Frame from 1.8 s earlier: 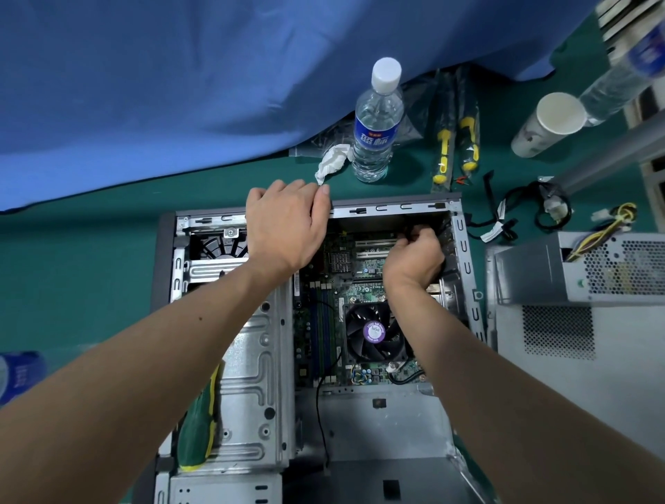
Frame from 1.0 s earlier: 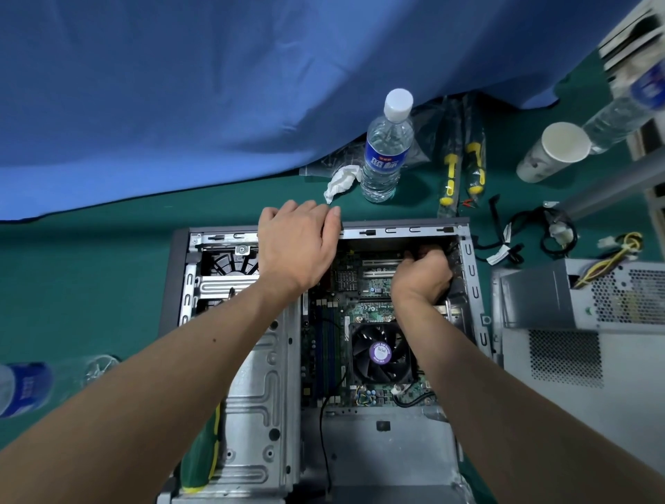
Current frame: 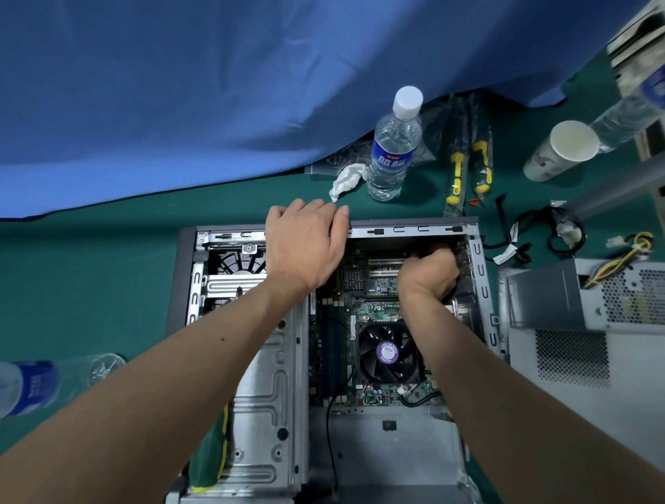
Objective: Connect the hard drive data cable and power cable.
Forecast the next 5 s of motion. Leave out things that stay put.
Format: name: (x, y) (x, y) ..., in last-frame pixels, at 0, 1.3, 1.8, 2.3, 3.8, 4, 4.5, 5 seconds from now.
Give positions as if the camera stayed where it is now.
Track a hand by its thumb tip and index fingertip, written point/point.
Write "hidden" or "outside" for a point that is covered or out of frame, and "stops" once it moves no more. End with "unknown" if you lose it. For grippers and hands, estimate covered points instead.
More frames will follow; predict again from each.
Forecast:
thick black cable with yellow connectors: (424, 249) (423, 251) (423, 250) (422, 249) hidden hidden hidden (346, 248)
left hand: (340, 204)/(330, 234) (341, 206)/(330, 234) (340, 205)/(329, 233) (339, 205)/(328, 233) (337, 202)/(326, 233) (339, 203)/(329, 225) (378, 281)/(368, 273) (362, 249)/(353, 258)
right hand: (417, 255)/(421, 254) (415, 250)/(419, 257) (413, 253)/(417, 257) (407, 254)/(412, 258) (451, 198)/(439, 203) (418, 185)/(428, 218) (417, 186)/(430, 222) (413, 188)/(430, 224)

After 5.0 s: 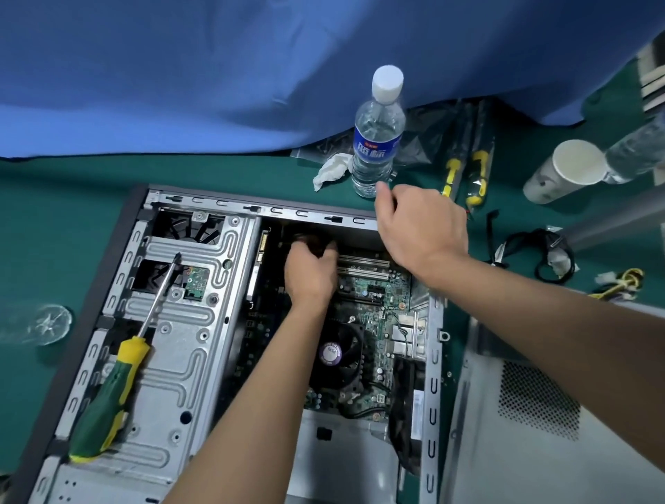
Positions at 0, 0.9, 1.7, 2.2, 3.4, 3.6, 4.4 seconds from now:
thick black cable with yellow connectors: (315, 237) (296, 220) stops
left hand: (331, 240)/(321, 248) (298, 248)/(289, 246) (301, 245)/(293, 243) (296, 241)/(287, 241) (297, 240)/(287, 241) (298, 241)/(288, 240) (298, 246)/(294, 246)

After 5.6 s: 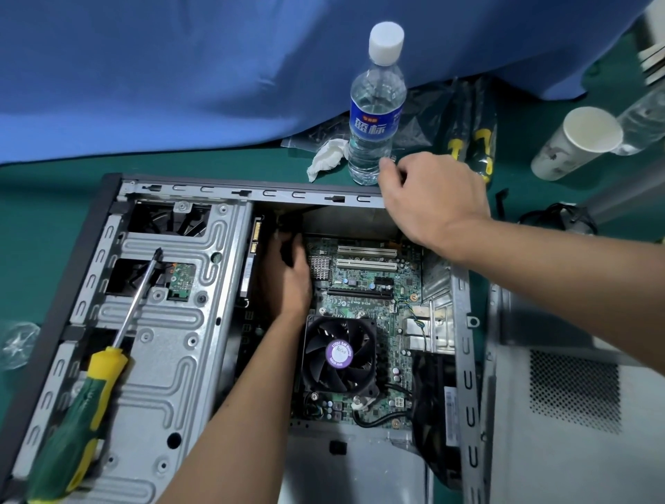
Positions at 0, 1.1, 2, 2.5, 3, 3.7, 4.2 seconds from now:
thick black cable with yellow connectors: (296, 211) (301, 212) (300, 211) (298, 212) (299, 210) (337, 206) (343, 206)
left hand: (289, 234)/(282, 237) (291, 235)/(284, 237) (290, 233)/(284, 239) (297, 243)/(287, 244) (295, 237)/(284, 241) (298, 232)/(282, 239) (251, 289)/(266, 251)

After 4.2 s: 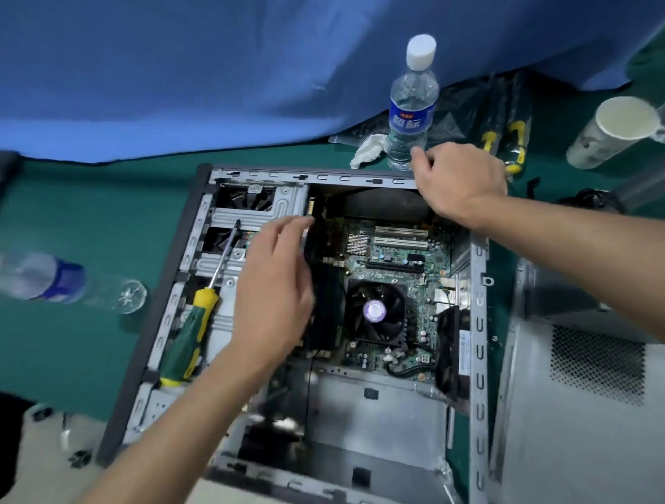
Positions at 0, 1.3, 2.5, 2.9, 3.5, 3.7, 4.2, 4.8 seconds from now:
thin black wire: (311, 372) (301, 411) (302, 382) (303, 378) (302, 383) stops
left hand: (299, 251)/(311, 223) (260, 263)/(277, 229) stops
right hand: (417, 141)/(432, 182) (285, 360)/(279, 357) (312, 317)/(307, 321) (301, 338)/(299, 335) (301, 341)/(304, 345) (300, 340)/(306, 347) (297, 349)/(301, 352) (295, 344)/(292, 348)

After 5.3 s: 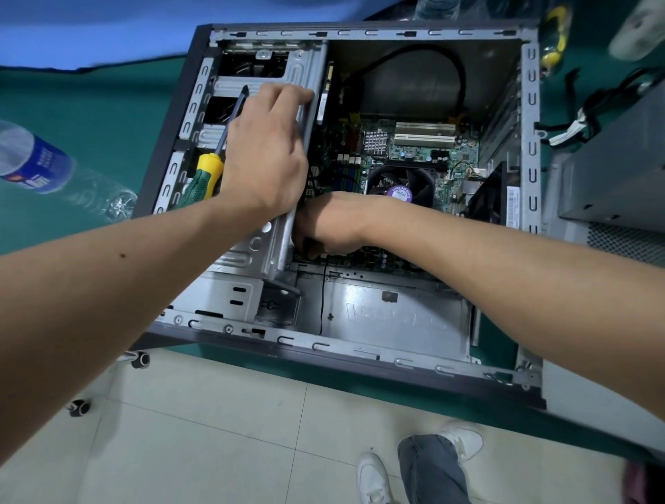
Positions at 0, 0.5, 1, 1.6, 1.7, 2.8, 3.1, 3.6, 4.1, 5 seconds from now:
right hand: (320, 239)/(320, 244) (315, 243)/(313, 242) (308, 242)/(303, 240) (310, 239)/(305, 238) (311, 239)/(306, 237) (318, 243)/(318, 244) (317, 236)/(321, 235) (319, 239)/(322, 248) (306, 240)/(301, 239) (298, 238)/(292, 240)

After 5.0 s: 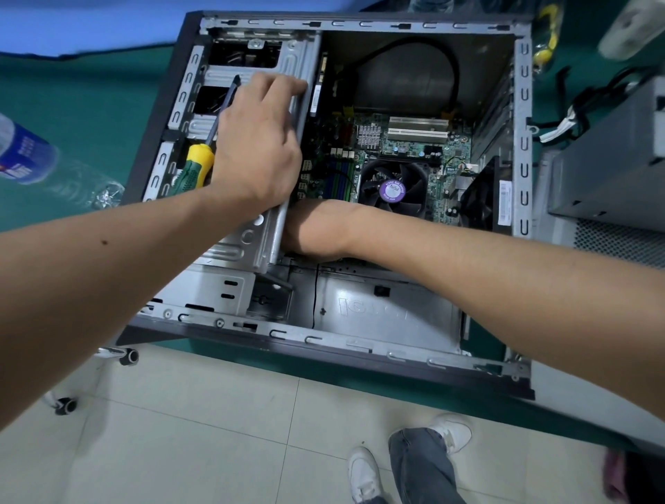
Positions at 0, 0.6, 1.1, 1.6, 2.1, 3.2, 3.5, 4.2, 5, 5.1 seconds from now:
thin black wire: (316, 276) (318, 271) (317, 280) (319, 280) (319, 280) (316, 274) (321, 270) (296, 297) (307, 257) (310, 268)
left hand: (281, 114)/(299, 83) (282, 112)/(301, 81) (281, 116)/(297, 82) (284, 118)/(301, 82) (282, 118)/(301, 80) (284, 128)/(298, 92) (287, 136)/(300, 93) (283, 139)/(299, 92) (288, 144)/(303, 100) (288, 145)/(304, 99)
right hand: (291, 232)/(285, 234) (310, 224)/(309, 228) (299, 238)/(296, 240) (301, 233)/(300, 236) (301, 232)/(300, 236) (343, 238)/(330, 245) (343, 232)/(339, 242) (322, 238)/(308, 236) (356, 225)/(333, 215) (391, 205)/(362, 179)

